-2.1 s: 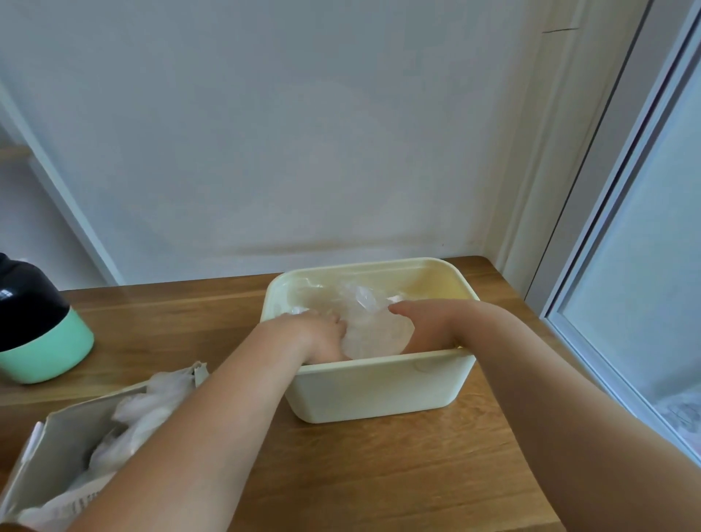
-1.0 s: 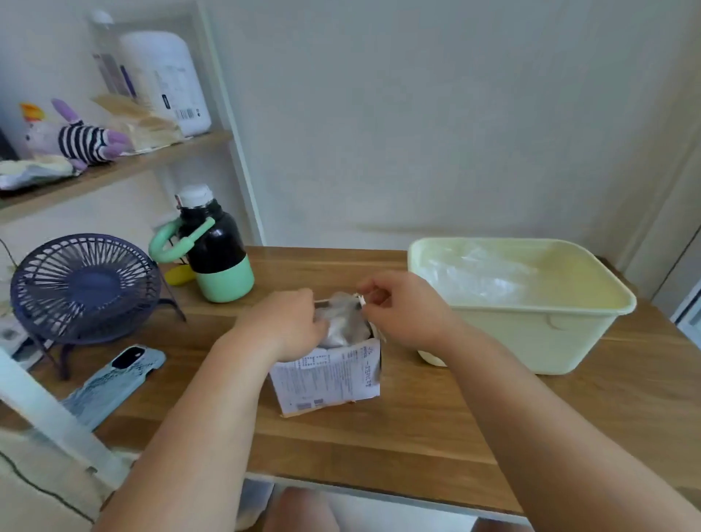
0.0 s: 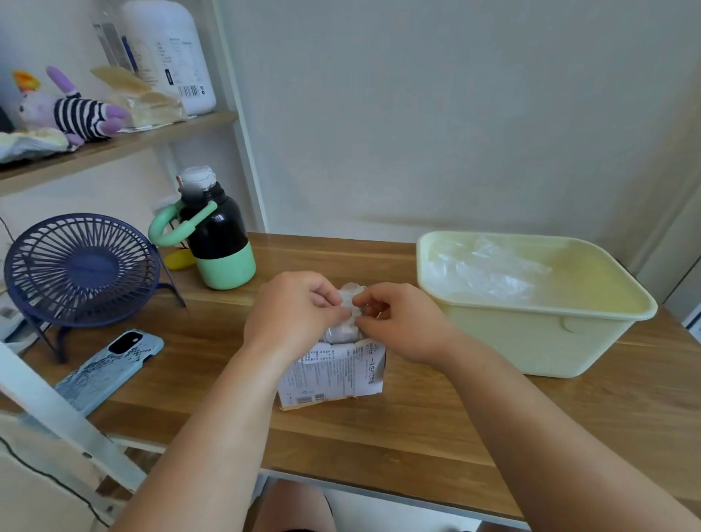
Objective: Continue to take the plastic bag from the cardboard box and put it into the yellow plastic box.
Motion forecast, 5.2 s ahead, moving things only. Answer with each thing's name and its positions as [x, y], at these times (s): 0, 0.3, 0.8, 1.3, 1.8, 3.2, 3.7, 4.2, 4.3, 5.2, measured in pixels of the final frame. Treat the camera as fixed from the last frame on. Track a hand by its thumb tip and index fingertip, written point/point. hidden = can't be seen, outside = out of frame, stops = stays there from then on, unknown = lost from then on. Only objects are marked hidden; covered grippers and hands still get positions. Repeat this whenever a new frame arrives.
clear plastic bag: [346, 313] [344, 313] [348, 305] [407, 251] [512, 257] [513, 283] [504, 267] stops
clear plastic bag: hidden hidden hidden hidden hidden hidden hidden [365, 302] [351, 300] [357, 293]
small cardboard box with white label: [331, 360] [331, 360] [329, 361] [329, 361] [331, 345] stops
left hand: [355, 304]/[345, 301] [351, 306]/[342, 291] [336, 282]/[344, 279] [371, 245]/[359, 242] [448, 240]/[465, 229] [478, 319]/[489, 292] [464, 245]/[466, 234] [367, 276]/[359, 274] [346, 315]/[334, 316] [376, 322]/[350, 284]
right hand: [360, 315]/[347, 298] [363, 313]/[350, 296] [360, 293]/[352, 303] [462, 204]/[468, 199] [614, 172]/[570, 203] [539, 327]/[523, 294] [535, 274]/[533, 244] [391, 278]/[383, 260] [365, 304]/[353, 288] [360, 288]/[367, 309]

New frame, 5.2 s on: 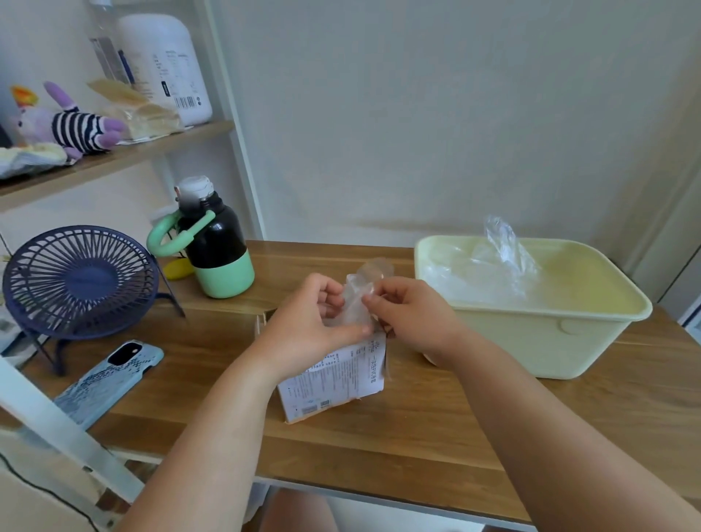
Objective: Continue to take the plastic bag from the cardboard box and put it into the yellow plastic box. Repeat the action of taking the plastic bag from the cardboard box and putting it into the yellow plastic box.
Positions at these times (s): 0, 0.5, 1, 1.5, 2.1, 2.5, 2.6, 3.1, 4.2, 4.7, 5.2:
clear plastic bag: [357, 298] [375, 261] [455, 259] [476, 253] [496, 268] [515, 282] [521, 283] [503, 291] [492, 274] stops
clear plastic bag: hidden hidden hidden hidden hidden hidden hidden hidden hidden [351, 321] [357, 307]
small cardboard box with white label: [331, 367] [334, 368] [330, 340] [330, 340] [330, 340] [330, 340] [330, 340] [330, 340] [330, 340] [330, 340] [329, 364]
left hand: [376, 327]/[350, 290] [380, 327]/[347, 267] [453, 246]/[445, 252] [475, 217]/[433, 209] [456, 219]/[425, 177] [503, 284]/[493, 270] [504, 298]/[491, 263] [520, 308]/[489, 273] [368, 273]/[363, 276] [348, 330]/[351, 317] [382, 314]/[356, 284]
right hand: [360, 294]/[367, 314] [406, 228]/[406, 243] [499, 224]/[468, 223] [521, 246]/[525, 212] [574, 264]/[571, 241] [587, 288]/[572, 264] [593, 282]/[571, 248] [540, 327]/[521, 309] [404, 270]/[397, 256] [372, 317]/[351, 300] [361, 301]/[369, 325]

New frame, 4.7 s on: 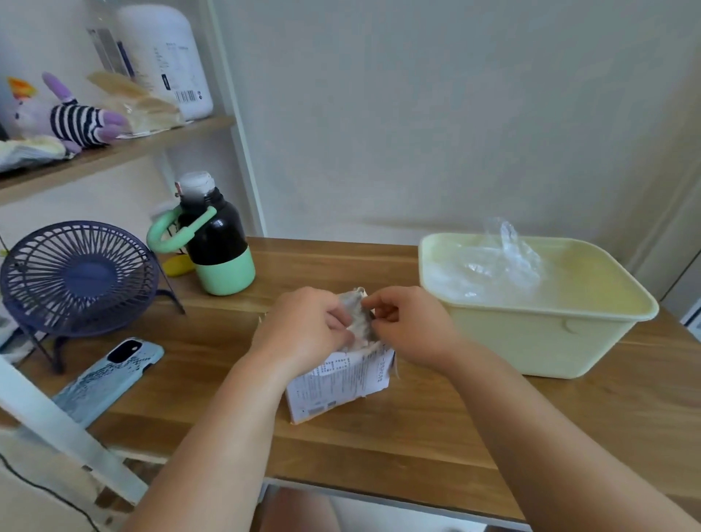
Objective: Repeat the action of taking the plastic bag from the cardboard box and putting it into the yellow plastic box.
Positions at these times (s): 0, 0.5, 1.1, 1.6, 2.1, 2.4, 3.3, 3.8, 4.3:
clear plastic bag: [356, 320] [364, 306] [443, 247] [523, 242] [535, 270] [522, 277] [502, 273] stops
small cardboard box with white label: [335, 367] [335, 364] [336, 347] [336, 347] [336, 347] [336, 347] [336, 347] [336, 347] [328, 372]
left hand: [353, 330]/[356, 316] [389, 313]/[361, 283] [422, 247]/[398, 243] [478, 230]/[458, 242] [516, 284]/[500, 252] [500, 310]/[485, 275] [461, 237]/[457, 231] [347, 323]/[334, 337] [380, 308]/[378, 288]
right hand: [376, 316]/[356, 299] [366, 300]/[374, 324] [479, 209]/[468, 209] [561, 224]/[569, 213] [577, 263]/[587, 234] [542, 289]/[526, 263] [541, 246]/[520, 233] [369, 310]/[362, 302] [359, 323]/[361, 328]

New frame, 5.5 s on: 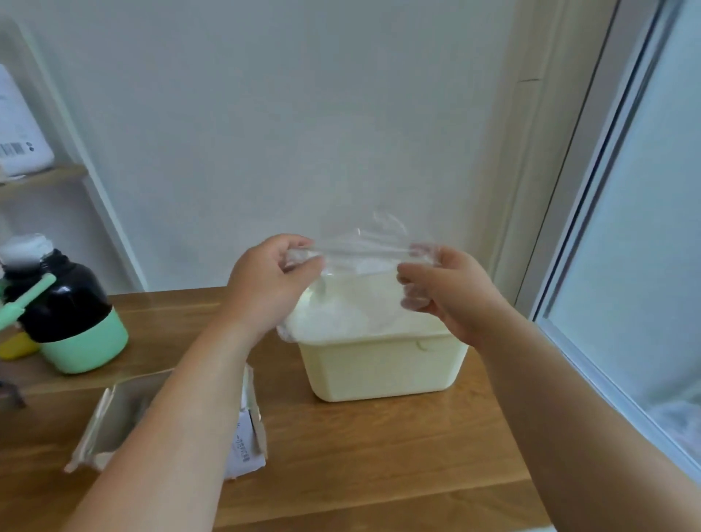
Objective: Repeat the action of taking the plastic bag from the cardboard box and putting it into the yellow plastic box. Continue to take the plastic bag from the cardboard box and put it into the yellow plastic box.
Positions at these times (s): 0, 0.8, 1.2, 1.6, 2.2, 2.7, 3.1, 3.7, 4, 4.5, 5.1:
clear plastic bag: [356, 274] [394, 289] [383, 299] [387, 298] [328, 320] [328, 320] [328, 320] hidden hidden hidden hidden
clear plastic bag: hidden hidden hidden hidden hidden [180, 407] [175, 404] [196, 348] [266, 315] [368, 302] [399, 291]
left hand: [323, 253]/[320, 240] [394, 310]/[393, 292] [369, 339]/[381, 307] [377, 329]/[370, 303] [296, 306]/[299, 311] [210, 391]/[183, 426] [216, 374]/[209, 366] [184, 327]/[230, 324] [291, 304]/[273, 269] [320, 242]/[319, 238] [400, 324]/[385, 307]
right hand: [396, 272]/[400, 253] [438, 291]/[433, 277] [407, 322]/[391, 300] [410, 324]/[411, 305] [346, 284]/[336, 274] [236, 375]/[227, 368] [219, 379]/[217, 363] [285, 279]/[283, 281] [352, 264]/[343, 262] [399, 267]/[422, 264] [439, 284]/[432, 258]

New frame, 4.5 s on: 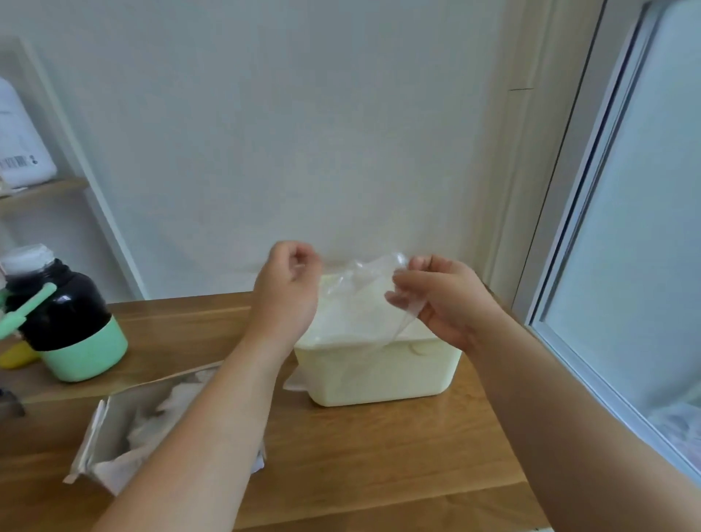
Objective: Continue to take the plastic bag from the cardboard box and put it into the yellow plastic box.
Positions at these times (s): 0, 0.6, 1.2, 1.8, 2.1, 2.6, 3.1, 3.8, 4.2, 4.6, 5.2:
clear plastic bag: [356, 307] [391, 296] [377, 307] [335, 320] [335, 320] [335, 320] [335, 320] [335, 320] hidden hidden hidden
clear plastic bag: hidden hidden hidden hidden hidden [212, 397] [202, 384] [237, 342] [273, 285] [342, 277] [357, 288]
small cardboard box with white label: [159, 430] [159, 430] [159, 430] [159, 430] [159, 430] [159, 430] [159, 430] [192, 450] [173, 425] stops
left hand: [314, 249]/[313, 245] [394, 329]/[380, 312] [345, 336]/[363, 310] [291, 293]/[299, 290] [207, 373]/[201, 382] [201, 394]/[203, 382] [211, 369]/[195, 346] [208, 396]/[188, 360] [234, 309]/[218, 267] [301, 271]/[284, 295] [288, 221]/[257, 202]
right hand: [391, 272]/[413, 270] [432, 289]/[425, 264] [397, 348]/[400, 320] [366, 280]/[355, 259] [260, 331]/[252, 322] [227, 387]/[219, 376] [212, 353]/[209, 368] [286, 278]/[272, 287] [318, 257]/[314, 244] [416, 230]/[397, 224] [427, 268]/[428, 269]

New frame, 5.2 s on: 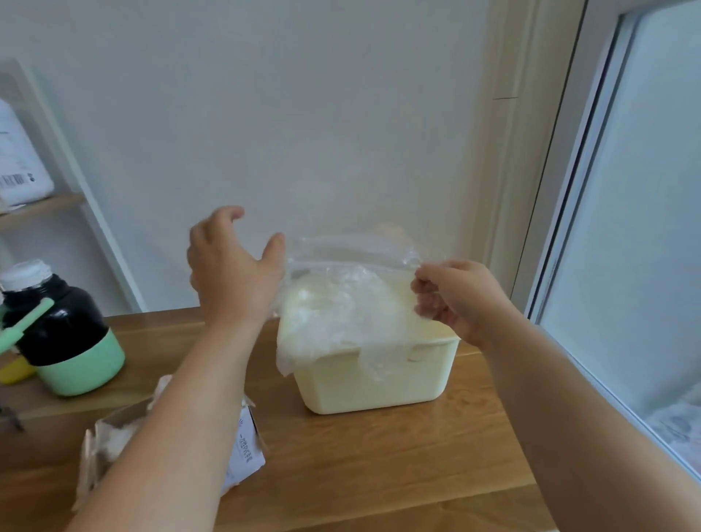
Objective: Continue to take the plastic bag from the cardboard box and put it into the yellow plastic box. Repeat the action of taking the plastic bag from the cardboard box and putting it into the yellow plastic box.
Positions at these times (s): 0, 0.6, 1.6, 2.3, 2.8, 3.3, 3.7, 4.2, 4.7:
clear plastic bag: [348, 296] [376, 311] [369, 323] [365, 331] [361, 334] [362, 334] [362, 339] [370, 334] [368, 328]
left hand: [279, 232]/[248, 214] [372, 337]/[359, 306] [370, 339]/[371, 312] [331, 352]/[339, 341] [348, 332]/[347, 318] [336, 354]/[352, 333] [375, 310]/[379, 307] [350, 374]/[361, 381] [355, 356]/[365, 354]
right hand: [416, 275]/[418, 276] [419, 303]/[398, 259] [391, 353]/[386, 310] [398, 359]/[390, 322] [393, 358]/[386, 319] [393, 358]/[393, 322] [380, 331]/[381, 319] [418, 365]/[392, 346] [385, 343]/[379, 326]

